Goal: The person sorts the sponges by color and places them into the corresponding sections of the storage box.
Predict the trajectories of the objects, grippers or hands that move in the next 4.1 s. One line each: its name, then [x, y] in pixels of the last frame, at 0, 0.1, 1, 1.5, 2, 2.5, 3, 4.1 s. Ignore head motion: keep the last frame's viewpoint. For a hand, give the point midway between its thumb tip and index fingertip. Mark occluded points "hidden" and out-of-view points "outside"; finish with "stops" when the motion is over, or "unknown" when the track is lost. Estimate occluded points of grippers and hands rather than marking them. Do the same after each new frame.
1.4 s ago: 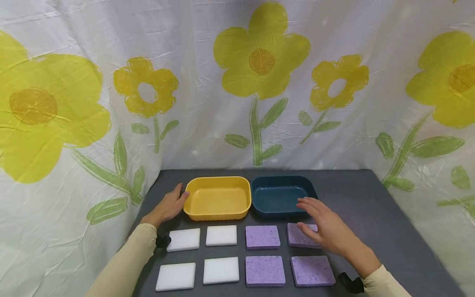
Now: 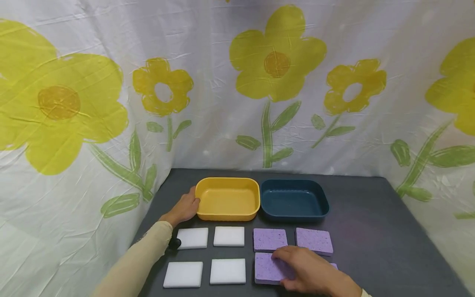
purple sponge: [273, 268] [276, 261] [244, 193] [228, 192] [218, 196] [215, 200] stops
right hand: [271, 268] [273, 259] [243, 194] [226, 192] [216, 196] [213, 200] [212, 201] [219, 196]

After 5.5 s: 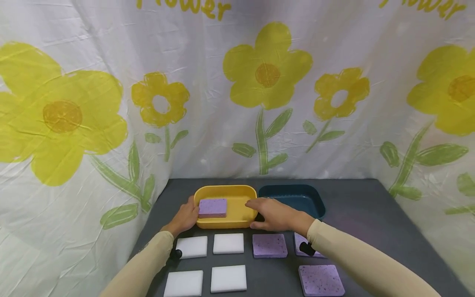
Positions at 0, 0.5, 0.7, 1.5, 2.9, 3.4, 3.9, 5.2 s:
purple sponge: [269, 245] [269, 245] [269, 245] [268, 246] [267, 243] [263, 240] [253, 228] [229, 196]
right hand: [244, 214] [251, 229] [253, 234] [263, 244] [263, 242] [258, 237] [249, 225] [226, 197]

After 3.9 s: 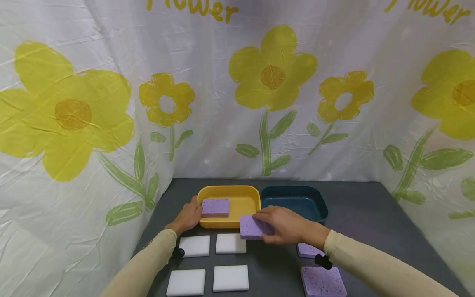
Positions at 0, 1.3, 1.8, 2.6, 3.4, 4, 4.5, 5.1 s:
purple sponge: [256, 228] [233, 196] [226, 195] [219, 199] [216, 200] stops
right hand: [252, 225] [229, 197] [222, 196] [215, 199] [213, 202] [210, 206] [214, 202] [225, 201]

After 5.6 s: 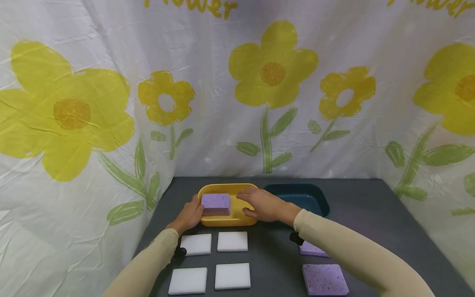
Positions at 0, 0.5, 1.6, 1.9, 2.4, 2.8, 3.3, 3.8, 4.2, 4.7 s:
purple sponge: [325, 279] [325, 279] [325, 279] [325, 279] [325, 279] [326, 288] [327, 288] [324, 288] [321, 280] [310, 256]
right hand: [235, 204] [250, 212] [279, 242] [286, 251] [295, 263] [303, 272] [304, 277] [300, 275] [298, 265] [286, 241]

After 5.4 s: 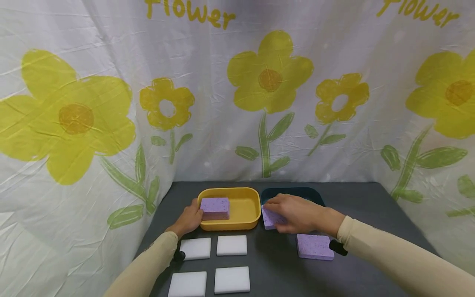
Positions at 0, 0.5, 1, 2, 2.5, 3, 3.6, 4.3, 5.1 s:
purple sponge: [278, 216] [264, 204] [255, 199] [244, 202] [242, 205] [241, 209] stops
right hand: [265, 216] [251, 204] [241, 200] [231, 203] [229, 206] [227, 211] [228, 212] [233, 206] [239, 209]

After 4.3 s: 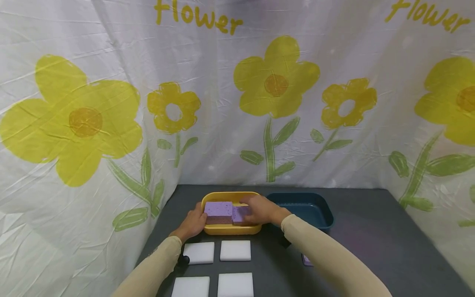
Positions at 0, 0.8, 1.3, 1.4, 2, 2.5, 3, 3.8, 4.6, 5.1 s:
purple sponge: [307, 261] [307, 261] [307, 261] [307, 261] [307, 261] [307, 261] [312, 257] [317, 253] [312, 248] [302, 238]
right hand: [237, 210] [243, 213] [252, 219] [253, 221] [262, 234] [269, 244] [284, 247] [303, 250] [305, 248] [298, 237]

